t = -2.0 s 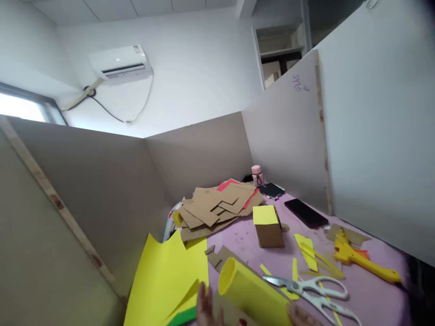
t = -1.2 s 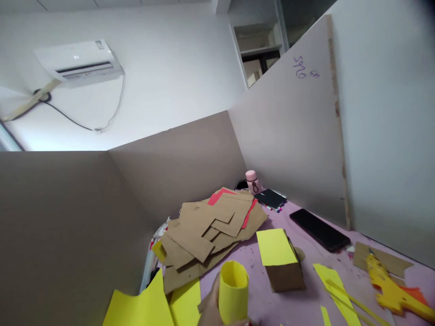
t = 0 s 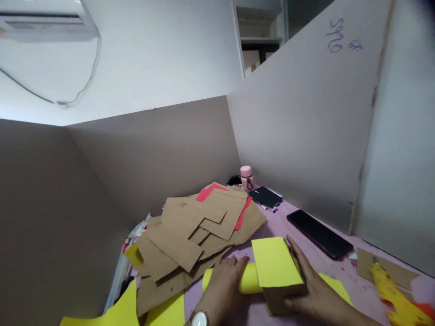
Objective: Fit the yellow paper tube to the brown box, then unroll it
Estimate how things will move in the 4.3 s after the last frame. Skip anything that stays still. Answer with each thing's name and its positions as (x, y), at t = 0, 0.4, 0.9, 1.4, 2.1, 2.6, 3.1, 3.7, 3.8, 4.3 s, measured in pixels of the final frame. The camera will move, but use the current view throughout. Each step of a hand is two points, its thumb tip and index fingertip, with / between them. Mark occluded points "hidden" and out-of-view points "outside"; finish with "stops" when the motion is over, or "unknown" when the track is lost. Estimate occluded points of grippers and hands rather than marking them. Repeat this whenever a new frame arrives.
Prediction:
yellow paper tube: (232, 280) (221, 275) (221, 277) (222, 276) (217, 274) (223, 285) stops
brown cardboard box with yellow top: (279, 274) (267, 274) (268, 275) (268, 275) (264, 270) (269, 277) stops
left hand: (247, 300)/(251, 264) (232, 292)/(242, 264) (234, 297)/(242, 263) (233, 293)/(242, 264) (232, 291)/(241, 261) (238, 306)/(240, 271) (236, 296)/(241, 265) stops
right hand: (291, 301)/(289, 238) (278, 314)/(281, 239) (286, 320)/(284, 239) (286, 317)/(281, 240) (278, 307)/(277, 235) (279, 310)/(279, 244) (282, 310)/(278, 247) stops

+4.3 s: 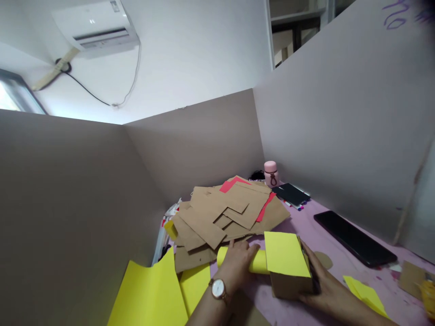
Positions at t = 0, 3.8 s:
yellow paper tube: (243, 260) (231, 269)
left hand: (254, 274)/(260, 250) (222, 276)/(221, 271)

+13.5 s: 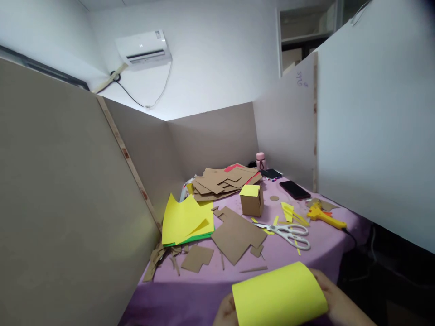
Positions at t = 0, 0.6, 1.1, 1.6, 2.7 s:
yellow paper tube: (279, 297) (235, 243) (217, 221) (230, 225) (208, 211)
brown cardboard box with yellow top: (251, 199) (251, 199) (258, 203) (270, 217) (251, 200)
right hand: (293, 285)/(288, 281) (259, 211)/(269, 192) (261, 212)/(265, 188) (280, 234)/(277, 193) (259, 218)/(254, 178)

